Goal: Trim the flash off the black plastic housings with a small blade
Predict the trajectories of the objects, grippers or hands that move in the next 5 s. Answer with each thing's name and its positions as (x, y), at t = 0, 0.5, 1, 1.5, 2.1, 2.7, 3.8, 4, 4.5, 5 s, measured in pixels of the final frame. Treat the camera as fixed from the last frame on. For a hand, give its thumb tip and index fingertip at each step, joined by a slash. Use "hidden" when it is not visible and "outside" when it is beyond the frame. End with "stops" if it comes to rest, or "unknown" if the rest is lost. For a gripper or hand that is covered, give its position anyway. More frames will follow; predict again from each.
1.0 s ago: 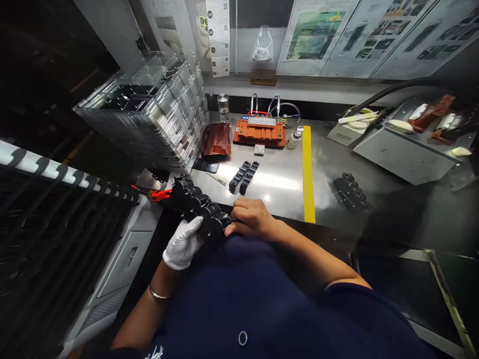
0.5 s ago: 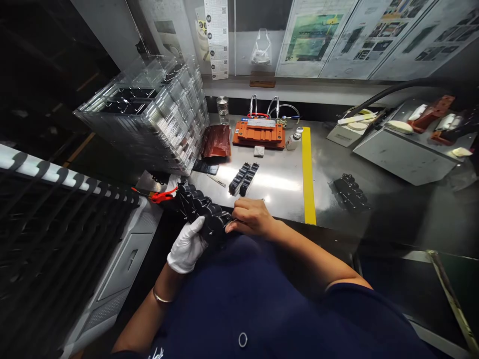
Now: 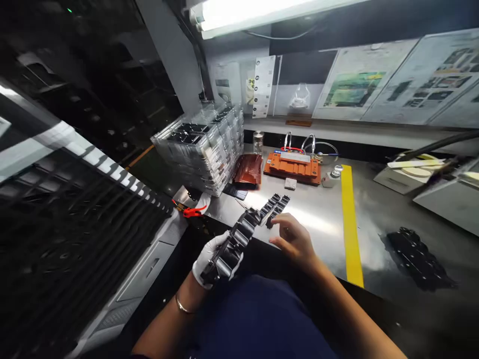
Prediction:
black plastic housing: (233, 245) (245, 225) (228, 231) (228, 231) (222, 230) (229, 234) (231, 240) (235, 245) (245, 252) (227, 236)
small pen-shaped trimming blade: (265, 247) (267, 242) (268, 237) (274, 239) (265, 240) (263, 252) (285, 228) (285, 228) (287, 271) (260, 232)
left hand: (231, 234)/(241, 250) (231, 240)/(233, 229) (231, 231)/(228, 215) (232, 232)/(237, 216) (225, 243)/(226, 223) (233, 246)/(234, 225) (228, 241)/(234, 229) (231, 244)/(236, 233) (235, 244)/(242, 238) (221, 237)/(227, 224)
right hand: (266, 239)/(267, 225) (261, 228)/(265, 222) (260, 225)/(256, 232) (263, 225)/(261, 235) (256, 247)/(258, 249) (252, 273)/(264, 257) (257, 235)/(263, 237) (261, 241)/(270, 245) (283, 274)/(291, 279) (257, 233)/(251, 239)

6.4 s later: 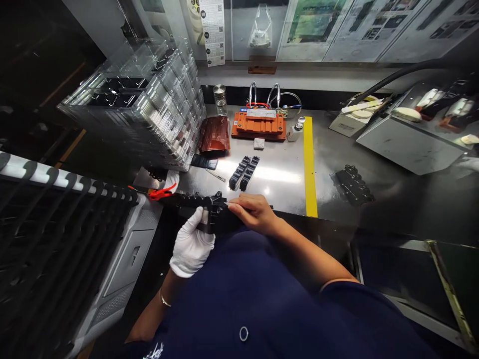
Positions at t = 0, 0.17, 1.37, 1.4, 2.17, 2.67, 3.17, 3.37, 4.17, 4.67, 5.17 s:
black plastic housing: (201, 209) (201, 210) hidden hidden (175, 216) (182, 213) (180, 213) (180, 213) (207, 211) (207, 210) (217, 217)
small pen-shaped trimming blade: (237, 203) (237, 203) (229, 213) (229, 214) (231, 211) (236, 202) (247, 211) (248, 212) (263, 205) (261, 206) (245, 225)
right hand: (230, 207)/(226, 210) (230, 208)/(225, 211) (222, 213)/(227, 225) (222, 214)/(227, 226) (224, 212)/(229, 224) (231, 204)/(227, 205) (224, 207)/(230, 217) (225, 207)/(230, 219) (234, 223)/(250, 225) (238, 231)/(257, 231) (228, 237)/(217, 209)

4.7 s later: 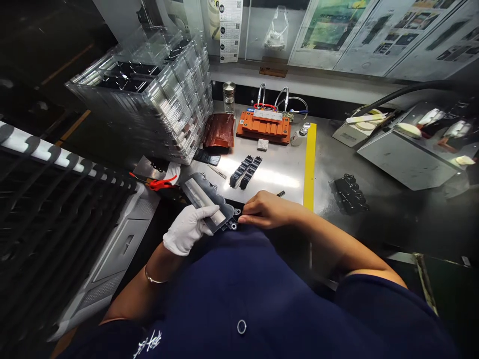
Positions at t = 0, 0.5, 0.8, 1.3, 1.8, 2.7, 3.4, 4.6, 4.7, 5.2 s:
black plastic housing: (209, 202) (219, 209) (220, 207) (217, 235) (223, 236) (223, 234) (223, 230) stops
small pen-shaped trimming blade: (263, 203) (247, 219) (243, 207) (239, 203) (242, 209) (239, 219) stops
left hand: (217, 205)/(218, 205) (208, 197)/(216, 203) (215, 203)/(214, 205) (216, 216)/(216, 219) (226, 218)/(224, 222) (225, 216)/(223, 221) (219, 213)/(219, 217) (224, 212)/(222, 217) (225, 213)/(222, 218) (222, 210)/(219, 216)
right hand: (239, 225)/(256, 227) (229, 229)/(221, 201) (222, 215)/(222, 193) (238, 202)/(224, 201) (240, 214)/(229, 208) (239, 225)/(224, 216) (237, 212)/(239, 223) (240, 222)/(240, 228) (240, 224)/(242, 233) (240, 218)/(240, 226)

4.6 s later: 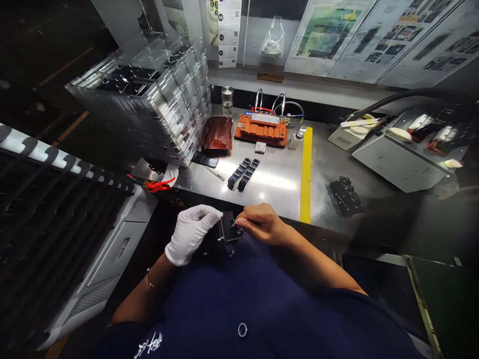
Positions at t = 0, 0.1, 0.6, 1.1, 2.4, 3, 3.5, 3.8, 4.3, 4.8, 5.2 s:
black plastic housing: (224, 232) (224, 232) (222, 230) (224, 233) (216, 223) (217, 222) (214, 221) stops
small pen-shaped trimming blade: (239, 220) (239, 221) (240, 219) (245, 230) (237, 211) (251, 208) (254, 203) (254, 203) (253, 204) (249, 206) (238, 211)
left hand: (222, 213)/(220, 218) (223, 214)/(220, 219) (220, 211)/(217, 217) (224, 215)/(219, 220) (213, 201)/(213, 209) (215, 200)/(212, 209) (212, 191)/(213, 202) (210, 193)/(212, 203) (210, 192)/(212, 203) (209, 191)/(208, 203) (210, 194)/(208, 204)
right hand: (237, 223)/(238, 229) (238, 225)/(240, 234) (238, 218)/(237, 227) (245, 228)/(250, 240) (225, 227)/(236, 217) (228, 223)/(244, 221) (232, 201)/(233, 205) (230, 200)/(232, 204) (230, 203)/(230, 205) (232, 205)/(229, 210) (230, 213)/(245, 224)

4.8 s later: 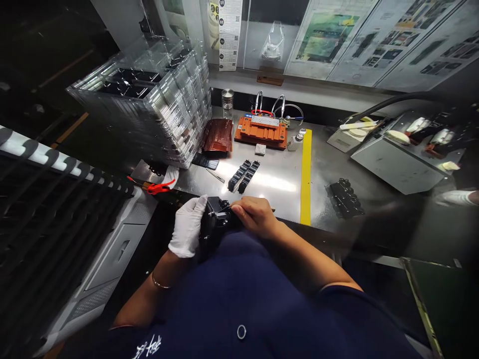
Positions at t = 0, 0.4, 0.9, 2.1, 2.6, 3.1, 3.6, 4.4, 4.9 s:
black plastic housing: (214, 221) (215, 221) (216, 220) (212, 224) (212, 226) (214, 220) (217, 204) (198, 199) (203, 202)
small pen-shaped trimming blade: (251, 208) (240, 214) (246, 221) (238, 209) (253, 206) (238, 210) (238, 197) (228, 190) (229, 199)
left hand: (211, 194)/(210, 206) (212, 197)/(209, 207) (211, 199)/(208, 208) (215, 195)/(215, 205) (213, 198)/(209, 212) (211, 194)/(208, 205) (215, 200)/(213, 197) (208, 207)/(203, 201) (215, 208)/(207, 203)
right hand: (234, 208)/(231, 213) (232, 216)/(247, 227) (244, 219)/(240, 231) (230, 210)/(230, 214) (227, 216)/(239, 218) (230, 229)/(237, 222) (230, 198)/(231, 200) (230, 193)/(217, 193) (226, 202)/(216, 204)

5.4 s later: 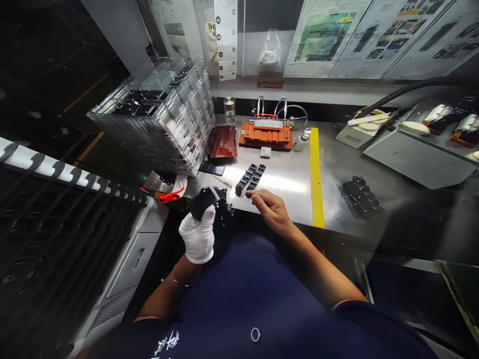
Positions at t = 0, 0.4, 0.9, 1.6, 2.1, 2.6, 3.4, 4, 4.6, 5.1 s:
black plastic housing: (208, 202) (256, 191) (266, 177) (259, 173) stops
black plastic housing: (362, 197) (362, 197) (362, 197) (338, 196) (231, 209) (229, 224) (230, 224) (229, 224) (230, 227) (226, 223)
small pen-shaped trimming blade: (252, 194) (271, 197) hidden hidden (259, 199) (270, 195) (273, 192) (273, 193) (274, 192) (272, 198)
left hand: (211, 210)/(210, 208) (225, 206)/(222, 199) (234, 213)/(229, 210) (254, 212)/(247, 210) (232, 204)/(230, 202) (226, 218)/(227, 210) (227, 219)/(227, 210) (225, 219)/(226, 211) (227, 223)/(227, 212) (223, 218)/(222, 209)
right hand: (249, 197)/(242, 193) (260, 199)/(262, 197) (257, 180)/(261, 177) (339, 196)/(338, 201) (253, 205)/(252, 205) (247, 189)/(246, 193) (246, 187)/(250, 194) (247, 188)/(250, 194) (246, 185)/(251, 193) (245, 196)/(250, 201)

